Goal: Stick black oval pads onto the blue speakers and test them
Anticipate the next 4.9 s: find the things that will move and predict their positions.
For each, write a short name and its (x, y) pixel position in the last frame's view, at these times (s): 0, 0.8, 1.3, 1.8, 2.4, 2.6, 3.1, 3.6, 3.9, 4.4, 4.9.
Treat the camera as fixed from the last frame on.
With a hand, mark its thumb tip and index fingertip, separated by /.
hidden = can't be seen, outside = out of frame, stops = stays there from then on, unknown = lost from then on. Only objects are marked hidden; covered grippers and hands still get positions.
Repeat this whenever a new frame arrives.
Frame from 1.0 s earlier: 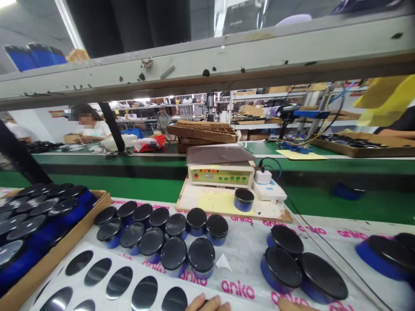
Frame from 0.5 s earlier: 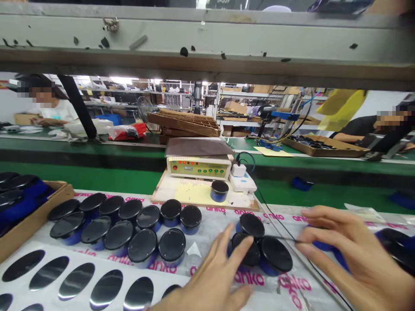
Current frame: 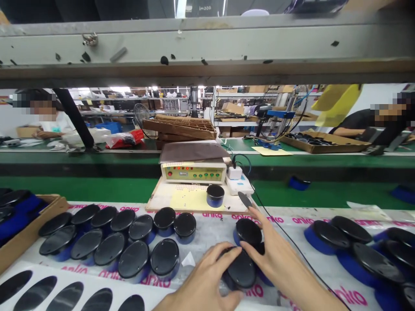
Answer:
blue speaker with black top: (265, 271) (264, 266) (269, 288) (254, 292) (205, 266) (194, 260) stops
blue speaker with black top: (240, 270) (232, 261) (224, 261) (224, 261) (224, 261) (233, 266) (258, 268) (251, 255) (246, 255) (223, 229) (217, 228)
blue speaker with black top: (248, 232) (248, 232) (248, 232) (248, 232) (248, 232) (248, 232) (248, 232) (248, 232) (248, 232) (248, 232) (271, 243)
black oval pad: (246, 200) (254, 204) hidden hidden (256, 197) (240, 204) (256, 205) (271, 213) (265, 223) (278, 211) (278, 210)
left hand: (238, 301)/(245, 251) (239, 289)/(237, 249) outside/(252, 247) (237, 309)/(239, 268) (213, 289)/(209, 237) (240, 294)/(234, 239) (272, 294)/(252, 240) (242, 257)/(243, 226) (232, 259)/(241, 229) (227, 245)/(229, 215) (276, 267)/(276, 232)
right hand: (247, 238)/(249, 208) (252, 232)/(260, 213) unknown

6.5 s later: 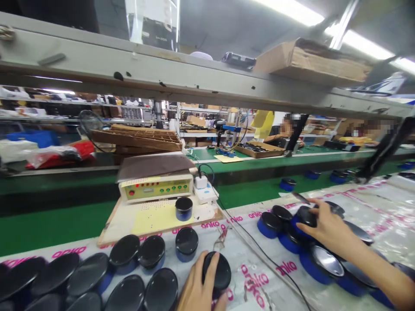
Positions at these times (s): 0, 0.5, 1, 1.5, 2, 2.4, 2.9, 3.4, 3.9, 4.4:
black oval pad: (302, 199) (225, 243) (188, 237) (185, 240) (186, 241) (186, 241) (186, 242) (188, 242) (188, 239) hidden
left hand: (211, 295)/(217, 255) (179, 302)/(171, 247) (189, 260)/(185, 228) (189, 262)/(182, 233) (188, 262)/(182, 236) (187, 259)/(182, 238) (188, 259)/(181, 239) (191, 258)/(189, 224) (193, 256)/(195, 225) (190, 256)/(197, 226)
right hand: (299, 218)/(305, 198) (231, 236)/(236, 238) (193, 225)/(196, 233) (189, 225)/(196, 235) (190, 228)/(196, 236) (192, 230)/(197, 237) (192, 230)/(194, 239) (196, 243)/(191, 244) (221, 280)/(201, 252) (226, 303)/(208, 251)

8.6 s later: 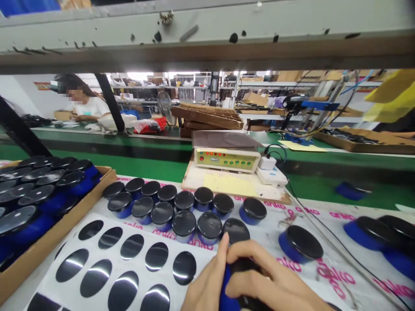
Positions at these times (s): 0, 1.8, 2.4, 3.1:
black oval pad: hidden outside (233, 304) (231, 302)

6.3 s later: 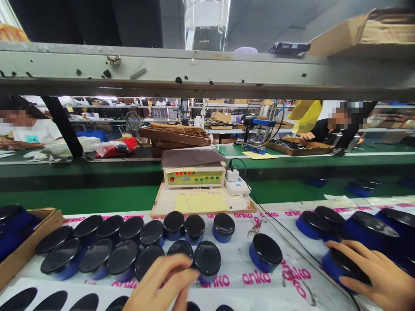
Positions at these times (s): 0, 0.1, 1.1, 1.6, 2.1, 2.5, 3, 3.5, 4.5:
blue speaker with black top: (265, 252) (265, 252) outside outside outside outside outside outside (239, 263)
black oval pad: hidden hidden hidden hidden hidden outside outside outside (241, 258)
right hand: (332, 268)/(321, 244) (338, 272)/(327, 250) unknown

